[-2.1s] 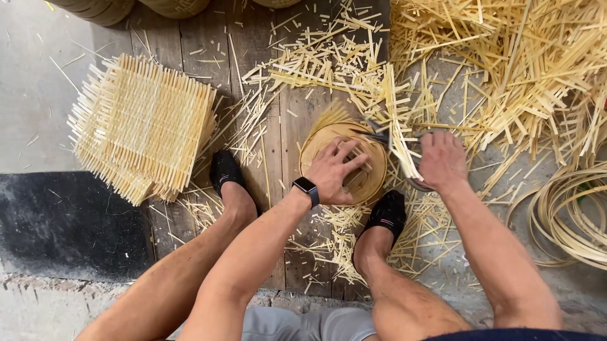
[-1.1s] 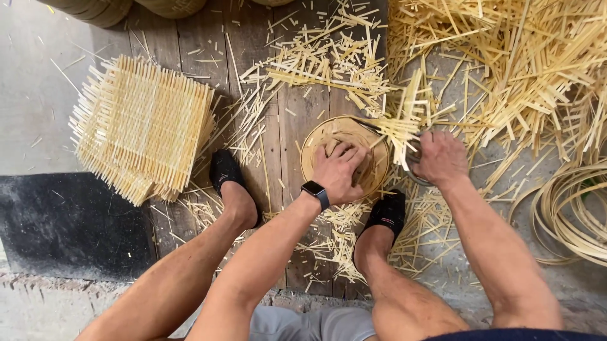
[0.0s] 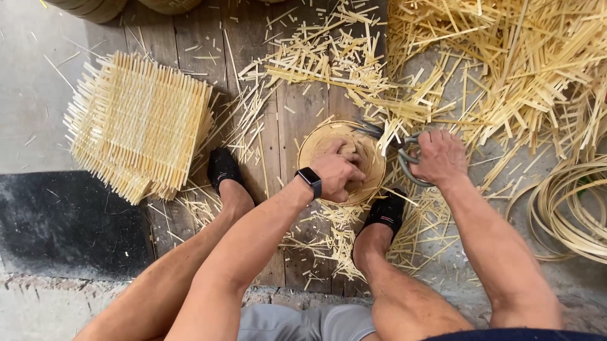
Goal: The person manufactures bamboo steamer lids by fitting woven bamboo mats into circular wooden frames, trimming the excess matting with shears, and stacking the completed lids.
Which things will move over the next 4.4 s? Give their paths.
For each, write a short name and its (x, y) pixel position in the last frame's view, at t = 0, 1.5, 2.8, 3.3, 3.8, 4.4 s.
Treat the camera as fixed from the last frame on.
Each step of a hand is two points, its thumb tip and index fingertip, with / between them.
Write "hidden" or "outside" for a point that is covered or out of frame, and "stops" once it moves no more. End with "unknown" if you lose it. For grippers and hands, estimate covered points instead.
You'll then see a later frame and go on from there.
large metal shears: (402, 145) (481, 121) stops
round wooden mold with block handle: (342, 163) (346, 169) (347, 158) (342, 176) (339, 172) (460, 151)
round woven bamboo lid: (342, 164) (346, 168) (347, 158) (336, 173) (339, 169) (331, 155)
left hand: (344, 196)/(361, 183) (335, 123)/(327, 111) (321, 180)/(322, 176) (305, 170)/(307, 158) (292, 157)/(301, 158) (307, 148)/(294, 138)
right hand: (408, 156)/(427, 146) (411, 144)/(405, 150) (377, 179)/(377, 184) (345, 216)/(350, 159) (326, 197)/(339, 156) (444, 152)/(505, 145)

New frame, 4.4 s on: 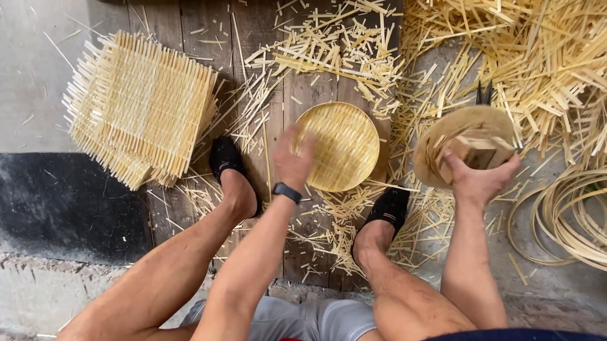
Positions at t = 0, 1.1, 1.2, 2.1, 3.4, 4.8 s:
round wooden mold with block handle: (466, 149) (456, 169) (457, 168) (457, 162) (156, 242) hidden
round woven bamboo lid: (335, 147) outside outside stops
left hand: (311, 139)/(298, 128) outside outside (310, 41)/(299, 0) (144, 274)/(134, 269) (200, 263)/(194, 263)
right hand: (449, 150)/(510, 145) (434, 174)/(496, 159) (433, 173)/(495, 157) (452, 172)/(489, 152) (353, 202)/(343, 194) (314, 160)/(310, 160)

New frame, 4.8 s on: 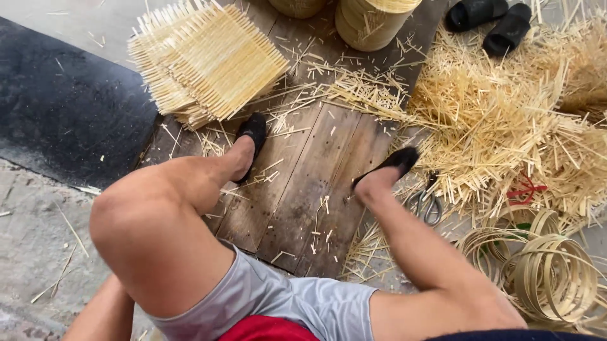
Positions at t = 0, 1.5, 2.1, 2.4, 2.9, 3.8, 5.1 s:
round wooden mold with block handle: hidden hidden hidden (182, 156) (330, 127) (340, 145) hidden
square woven bamboo mat: (223, 59) (223, 59) (223, 59) (223, 59) (223, 59) (232, 27) (340, 126)
left hand: (175, 207)/(163, 207) (163, 197)/(155, 192) (152, 203)/(141, 197) (173, 154)/(162, 149) (312, 106)/(306, 100) (214, 40)/(212, 31) (308, 117)/(300, 108)
right hand: (340, 150)/(330, 152) (369, 188)/(362, 190) (369, 189)/(362, 192) (354, 199)/(345, 201) (410, 192)/(394, 188) (367, 193)/(374, 191) (369, 142)/(379, 140)

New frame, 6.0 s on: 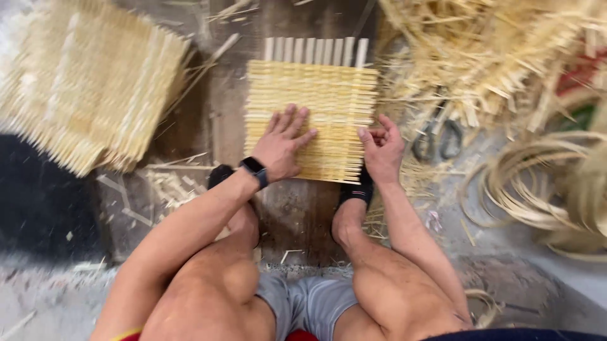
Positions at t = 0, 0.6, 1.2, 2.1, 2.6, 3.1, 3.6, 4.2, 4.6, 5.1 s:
thin bamboo hoop: hidden outside outside (383, 310) (376, 231) (340, 173) (314, 130) (308, 116) stops
left hand: (296, 166)/(316, 128) (289, 147)/(297, 111) (344, 167)/(351, 133) (357, 156)/(347, 217) (328, 121)/(339, 159) (291, 95)/(285, 125) (259, 101)/(259, 104) (257, 116)/(259, 101) (258, 116)/(255, 105) (263, 120)/(259, 112)
right hand: (364, 131)/(380, 117) outside outside (361, 242)/(367, 237) (382, 184)/(408, 155) (433, 140)/(419, 168) (368, 137)/(373, 129) (351, 123)/(355, 119) (351, 124)/(355, 120) (355, 126)/(360, 122)

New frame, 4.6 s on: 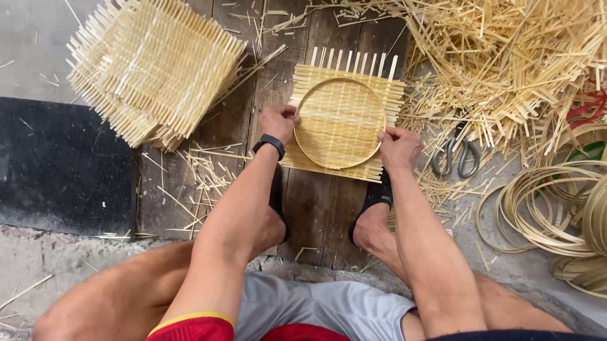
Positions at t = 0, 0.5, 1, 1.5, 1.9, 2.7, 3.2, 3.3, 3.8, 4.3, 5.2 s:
large metal shears: (457, 148) (457, 148) (457, 148) (457, 148) (457, 148) (457, 148) (457, 148) (457, 148) (434, 158) (426, 202) (400, 147)
round wooden mold with block handle: hidden hidden hidden hidden hidden hidden hidden hidden (335, 135) (344, 104) (350, 132)
square woven bamboo mat: (341, 119) (341, 119) (341, 119) (354, 109) (354, 110) (340, 124) (347, 111) (360, 102) (336, 136) (347, 105) (351, 134)
thin bamboo hoop: (340, 123) (343, 123) (342, 121) (349, 117) (347, 117) (340, 125) (346, 112) (359, 106) (335, 136) (344, 105) (350, 133)
left hand: (295, 115)/(293, 105) (300, 119)/(296, 111) (297, 113)/(294, 105) (352, 90)/(355, 72) (349, 74)/(348, 76) (348, 79)/(338, 88) (354, 104)/(346, 84) (346, 124)/(349, 108) (341, 166)/(320, 118) (351, 139)/(333, 88) (362, 157)/(363, 112)
right hand: (382, 131)/(386, 128) (385, 134)/(390, 131) (383, 131)/(389, 127) (318, 164)/(320, 120) (319, 165)/(319, 124) (369, 82)/(369, 90) (510, 103)/(513, 113) (528, 136)/(530, 140) (422, 176)/(445, 165) (413, 217)/(418, 225) (409, 154)/(417, 152)

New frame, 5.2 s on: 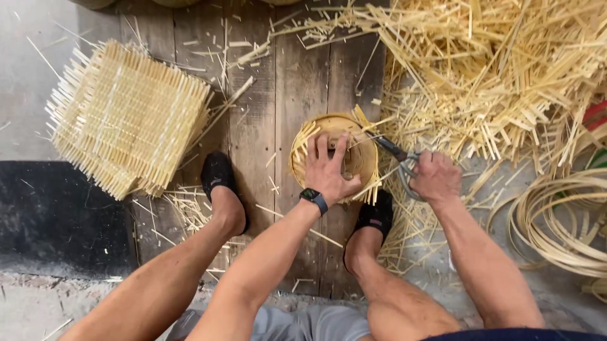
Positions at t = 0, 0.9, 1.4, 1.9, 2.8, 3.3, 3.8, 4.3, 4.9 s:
large metal shears: (402, 159) (407, 156) (407, 160) (401, 152) (392, 143) (392, 141) (396, 146) (388, 144) (403, 154)
left hand: (355, 178)/(346, 134) (374, 169)/(338, 133) (372, 165)/(338, 130) (367, 179)/(351, 132) (345, 195)/(368, 159) (363, 171)/(324, 127) (355, 189)/(353, 132) (368, 169)/(337, 133) (358, 189)/(356, 146)
right hand: (415, 165)/(424, 162) (409, 167)/(430, 162) (410, 168)/(428, 163) (399, 161)/(423, 155) (399, 156)/(419, 144) (398, 157)/(420, 142) (406, 157)/(421, 150) (404, 150)/(414, 144) (415, 162)/(427, 155)

